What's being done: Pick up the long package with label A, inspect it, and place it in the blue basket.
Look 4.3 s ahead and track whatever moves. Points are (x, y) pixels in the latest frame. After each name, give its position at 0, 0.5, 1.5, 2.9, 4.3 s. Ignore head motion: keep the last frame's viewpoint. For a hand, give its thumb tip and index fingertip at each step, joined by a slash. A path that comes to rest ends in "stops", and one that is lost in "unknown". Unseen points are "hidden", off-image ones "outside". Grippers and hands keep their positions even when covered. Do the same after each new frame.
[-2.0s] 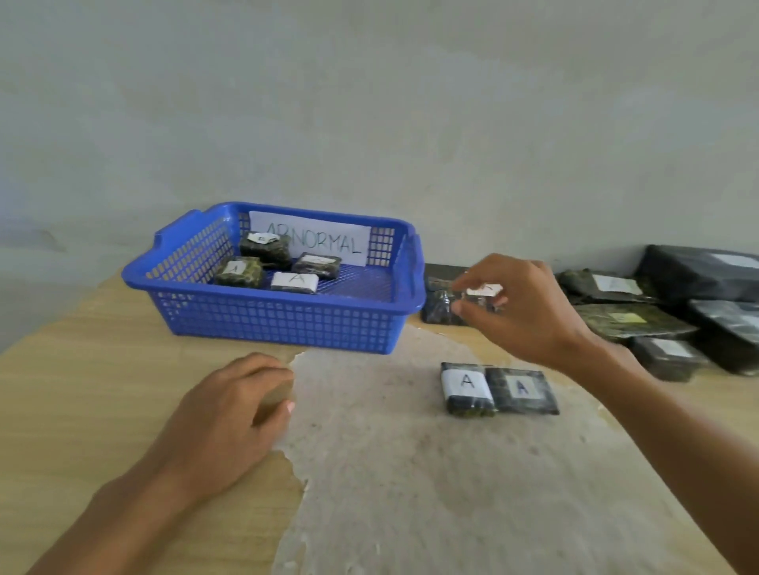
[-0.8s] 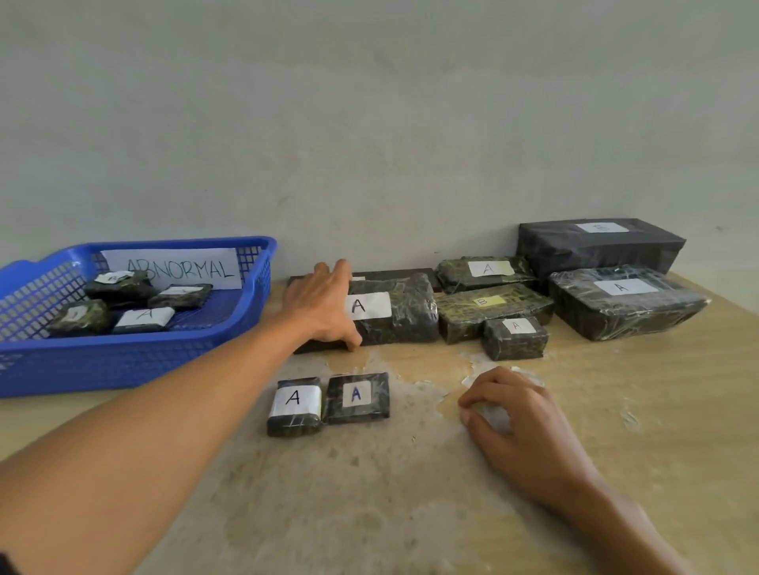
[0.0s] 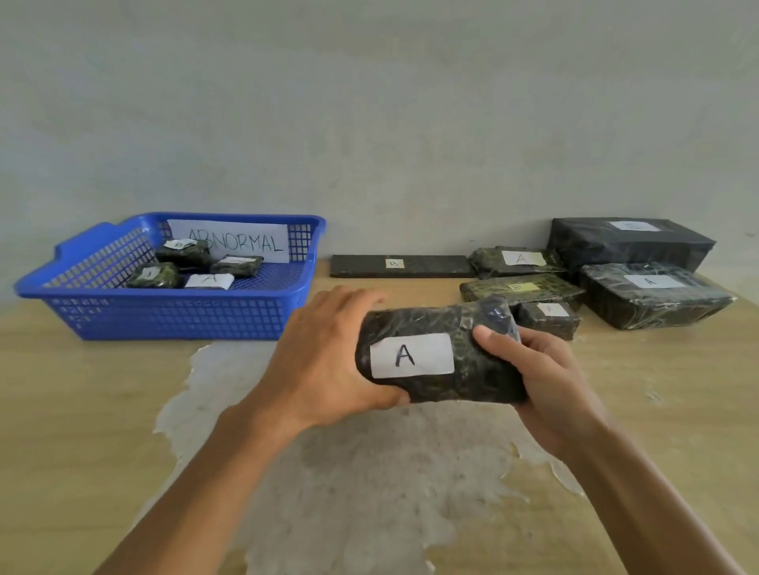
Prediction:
long dark wrapped package labeled A: (421, 354) (400, 354) (412, 373) (421, 380) (403, 362)
left hand: (414, 400)/(390, 296) (332, 331)/(338, 326) (335, 337)/(331, 354) (384, 358)/(340, 367) (321, 338)/(332, 338)
right hand: (476, 334)/(459, 339) (451, 327)/(441, 336) (478, 328)/(463, 356) (414, 364)/(448, 362) (466, 346)/(449, 341)

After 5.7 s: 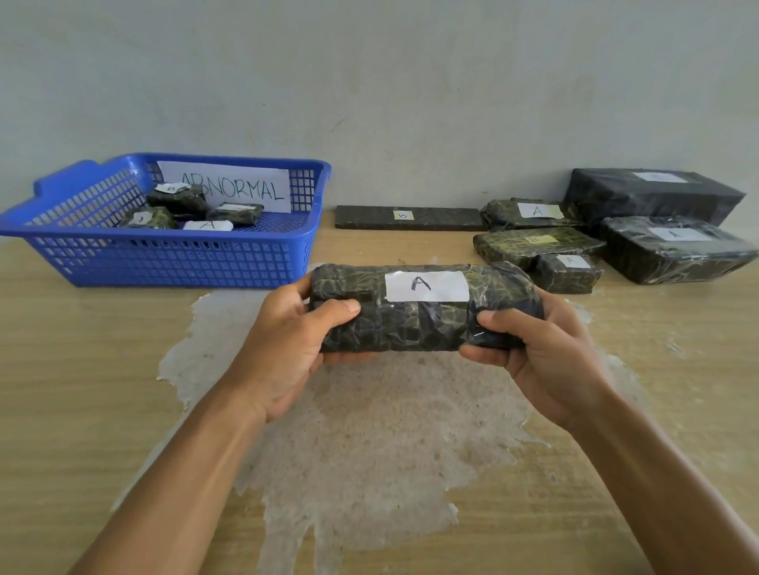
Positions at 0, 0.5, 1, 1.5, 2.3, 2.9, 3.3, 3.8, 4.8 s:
long dark wrapped package labeled A: (425, 308) (422, 298) (410, 299) (428, 303) (425, 290) (401, 295) (409, 295) (444, 283) (426, 269)
left hand: (356, 307)/(367, 287) (344, 313)/(356, 279) (390, 320)/(316, 253) (400, 328)/(345, 265) (405, 324)/(327, 247) (390, 310)/(314, 252) (375, 290)/(342, 261) (407, 274)/(378, 220) (340, 276)/(342, 263)
right hand: (476, 316)/(475, 290) (495, 309)/(477, 283) (479, 313)/(468, 273) (441, 332)/(506, 254) (464, 303)/(520, 239) (470, 303)/(455, 300) (504, 290)/(462, 244) (498, 277)/(464, 260) (481, 289)/(494, 263)

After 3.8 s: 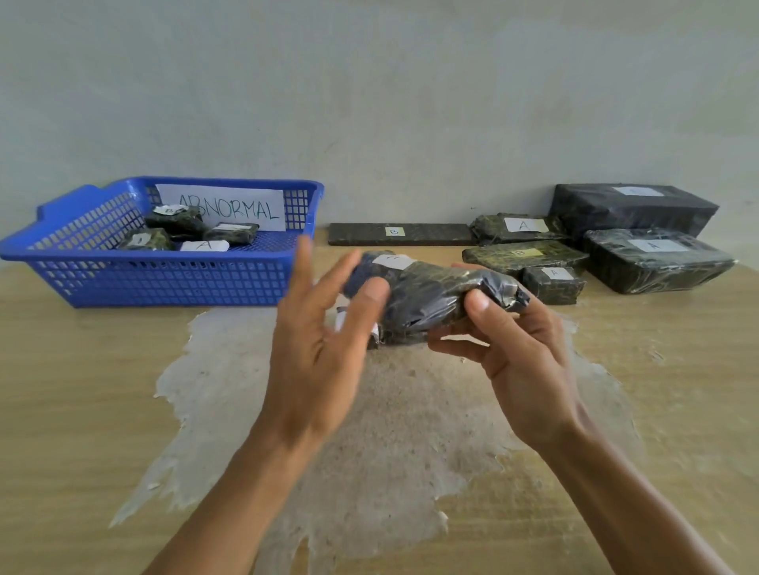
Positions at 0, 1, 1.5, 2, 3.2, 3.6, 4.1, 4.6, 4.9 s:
long dark wrapped package labeled A: (427, 298) (413, 284) (405, 314) (412, 341) (423, 328) (406, 305) (417, 301) (419, 294) (431, 269)
left hand: (391, 291)/(366, 239) (331, 293)/(333, 280) (331, 287)/(340, 281) (365, 307)/(349, 304) (388, 323)/(328, 271) (346, 320)/(336, 302) (338, 334)/(344, 297) (330, 314)/(310, 282) (349, 274)/(335, 285)
right hand: (475, 292)/(446, 276) (465, 302)/(478, 277) (465, 297)/(479, 273) (475, 303)/(482, 290) (454, 331)/(496, 297) (472, 320)/(481, 284) (479, 322)/(493, 285) (495, 304)/(497, 276) (501, 294)/(527, 254)

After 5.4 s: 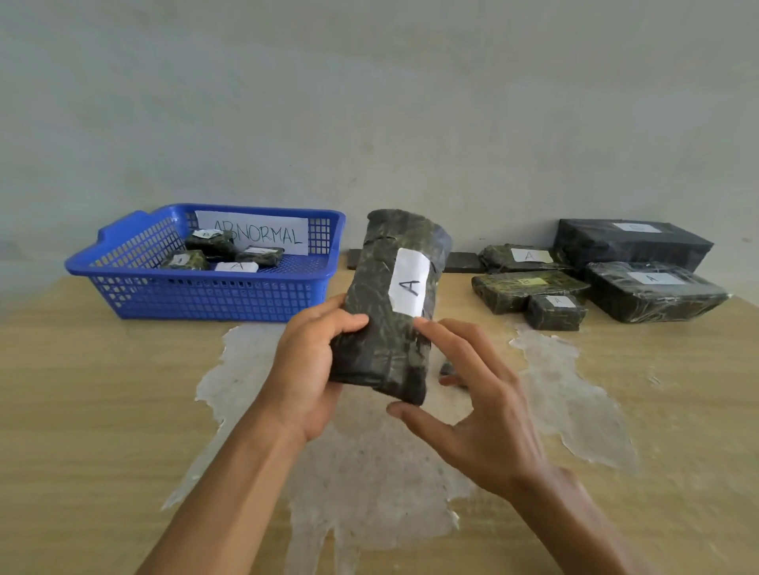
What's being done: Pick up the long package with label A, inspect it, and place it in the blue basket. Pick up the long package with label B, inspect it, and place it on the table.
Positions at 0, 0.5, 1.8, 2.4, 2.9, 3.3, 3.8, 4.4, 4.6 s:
long dark wrapped package labeled A: (393, 303) (375, 389) (199, 234) (216, 264) (224, 270) stops
long flat black package labeled B: (460, 262) (460, 262) (460, 262) (460, 262) (460, 262) (460, 262) (460, 262) (444, 255) (445, 256)
left hand: (365, 321)/(391, 305) (321, 351)/(364, 349) (46, 334)/(52, 329) (62, 338)/(71, 329) (79, 341)/(89, 336) (201, 338)/(214, 341) (408, 301)/(416, 297) (434, 267)/(418, 243) (432, 273)/(414, 250)
right hand: (392, 403)/(420, 314) (417, 421)/(425, 314) (219, 262)/(241, 244) (261, 282)/(250, 257) (253, 273)/(254, 248) (349, 292)/(345, 262) (504, 344)/(501, 336) (497, 350)/(496, 349) (496, 350)/(496, 349)

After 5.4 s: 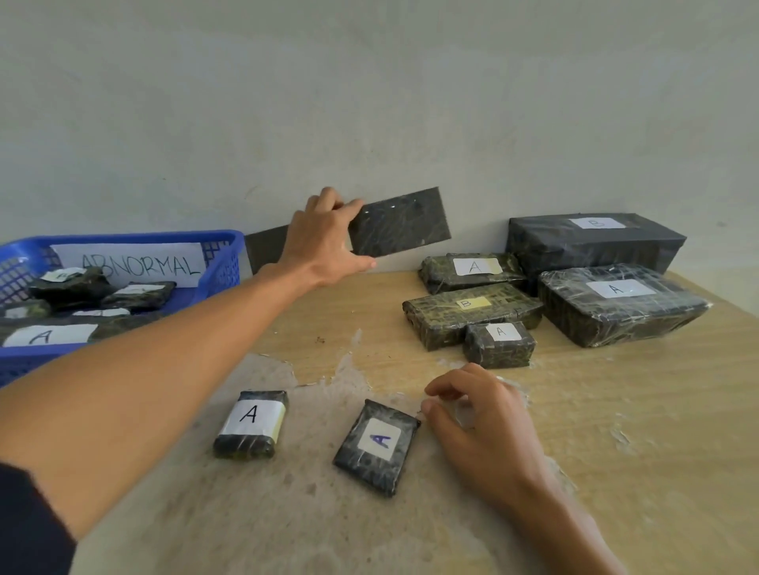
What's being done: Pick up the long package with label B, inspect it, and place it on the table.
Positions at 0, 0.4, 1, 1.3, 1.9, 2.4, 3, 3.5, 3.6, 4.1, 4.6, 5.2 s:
long flat black package labeled B: (352, 232) (376, 359) (305, 541) (238, 564) outside outside hidden hidden hidden outside outside outside
left hand: (377, 265)/(357, 200) (412, 365)/(405, 273) (264, 379)/(241, 334) (224, 374)/(233, 367) (256, 413)/(219, 413) (271, 417)/(219, 415) (293, 442)/(216, 419) (303, 447)/(222, 417) (305, 453)/(229, 414) (287, 460)/(191, 360) (326, 488)/(191, 356) (265, 459)/(214, 336)
right hand: (424, 397)/(422, 389) (528, 332)/(540, 334) (521, 365)/(494, 379) (512, 367)/(490, 396) (444, 384)/(467, 404) (407, 408)/(491, 371) (393, 418)/(484, 385) (377, 426)/(477, 388) (377, 425)/(478, 388) (365, 467)/(457, 361) (370, 470)/(474, 349) (370, 466)/(477, 346)

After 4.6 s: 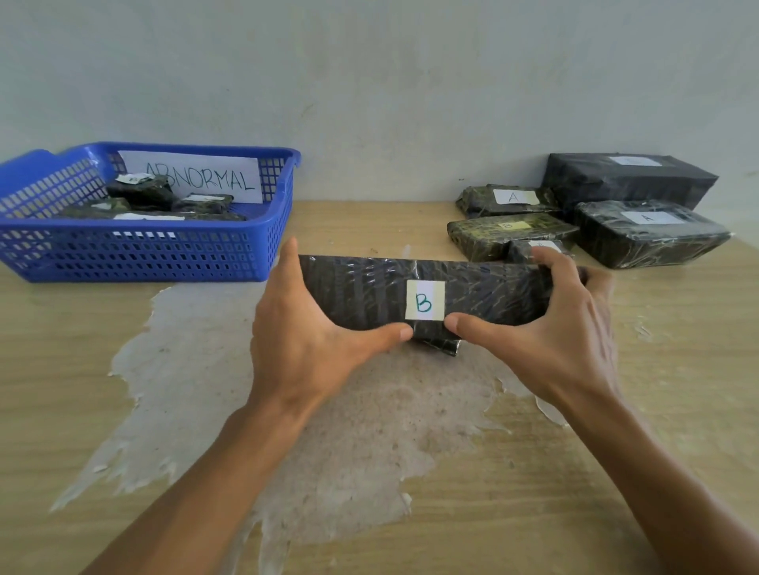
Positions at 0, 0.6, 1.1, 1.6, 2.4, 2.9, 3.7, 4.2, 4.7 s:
long flat black package labeled B: (426, 296) (431, 286) (429, 269) (411, 272) (413, 266) (429, 266) (422, 282) (421, 284) (416, 291)
left hand: (414, 332)/(292, 232) (363, 310)/(315, 214) (326, 290)/(325, 237) (287, 262)/(302, 262) (281, 252)/(285, 262) (328, 254)/(322, 244) (318, 241)/(312, 276) (346, 260)/(308, 257) (365, 267)/(290, 249)
right hand: (449, 322)/(532, 240) (448, 319)/(535, 239) (488, 298)/(549, 215) (530, 287)/(545, 220) (527, 296)/(531, 224) (550, 256)/(535, 264) (550, 240)/(530, 281) (515, 259)/(540, 257) (478, 281)/(534, 256)

